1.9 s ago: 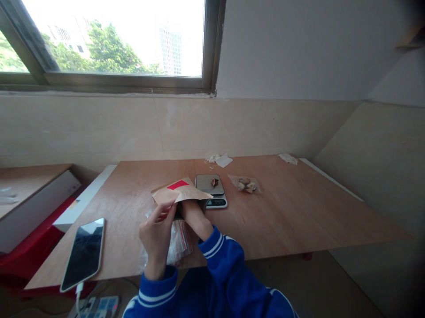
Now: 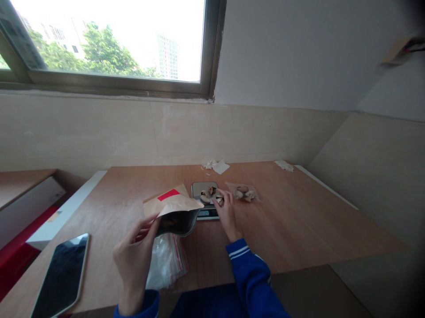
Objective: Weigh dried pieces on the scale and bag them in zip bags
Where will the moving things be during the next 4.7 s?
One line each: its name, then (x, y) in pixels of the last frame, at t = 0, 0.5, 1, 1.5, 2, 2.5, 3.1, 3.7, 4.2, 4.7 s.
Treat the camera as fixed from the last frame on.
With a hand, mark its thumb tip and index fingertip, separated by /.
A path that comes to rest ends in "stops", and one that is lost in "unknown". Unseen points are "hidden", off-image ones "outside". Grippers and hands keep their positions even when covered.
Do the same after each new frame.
tan dried slices: hidden hidden hidden hidden hidden hidden (179, 228) (181, 216) (201, 181) (202, 188)
left hand: (159, 219)/(154, 217) (158, 218)/(155, 217) (158, 219)/(155, 217) (156, 220)/(152, 217) (161, 221)/(158, 217) (163, 221)/(159, 217) (162, 219)/(159, 216) (157, 212)/(154, 209) (149, 217)/(146, 214) (144, 216)/(141, 214)
right hand: (215, 198)/(217, 191) (205, 192)/(213, 192) (225, 200)/(219, 201) (173, 228)/(161, 227) (169, 225)/(162, 222) unknown

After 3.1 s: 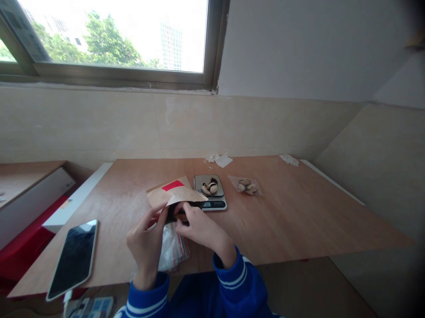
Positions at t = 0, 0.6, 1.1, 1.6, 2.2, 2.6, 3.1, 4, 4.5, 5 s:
brown paper pouch with red label: (175, 194) (174, 193) (173, 198) (170, 199) (168, 195) (165, 183) (166, 174) stops
tan dried slices: (181, 216) (183, 204) (204, 173) (204, 180) stops
dark-skinned dried piece: (213, 180) (213, 180) (213, 180) (213, 180) (213, 180) (213, 180) (213, 180) (233, 187) (234, 193) (234, 193)
left hand: (165, 208)/(162, 205) (160, 201)/(157, 198) (153, 205)/(149, 203) (148, 204)/(144, 202) (148, 195)/(144, 197) (148, 173)/(143, 173) (143, 169)/(139, 167) (178, 216)/(177, 222) (180, 222)/(175, 218) (172, 221)/(170, 222)
right hand: (178, 222)/(173, 214) (194, 208)/(194, 205) (207, 169)/(206, 169) (215, 171)/(212, 170) (232, 188)/(227, 188) (231, 188)/(226, 187) (221, 184)/(215, 178) (234, 192)/(232, 192) (240, 198)/(233, 194) (241, 197)/(234, 196)

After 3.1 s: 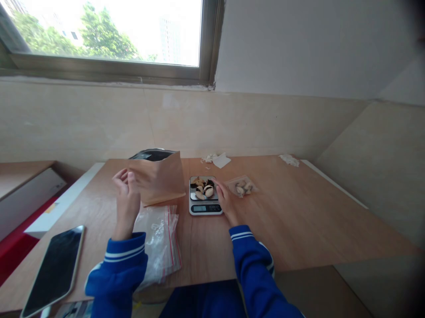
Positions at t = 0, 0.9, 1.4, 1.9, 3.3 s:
brown paper pouch with red label: (158, 177) (159, 175) (159, 175) (159, 175) (158, 195)
dark-skinned dried piece: (210, 183) (229, 189) (231, 196) (231, 196) (228, 192)
left hand: (131, 172)/(127, 169) (169, 222)/(169, 227) (172, 228)/(168, 222) (164, 227)/(162, 227) (145, 196)/(135, 189)
right hand: (218, 187)/(211, 180) (231, 195)/(230, 195) (238, 200)/(231, 197) (239, 200)/(231, 198) (232, 194)/(231, 194)

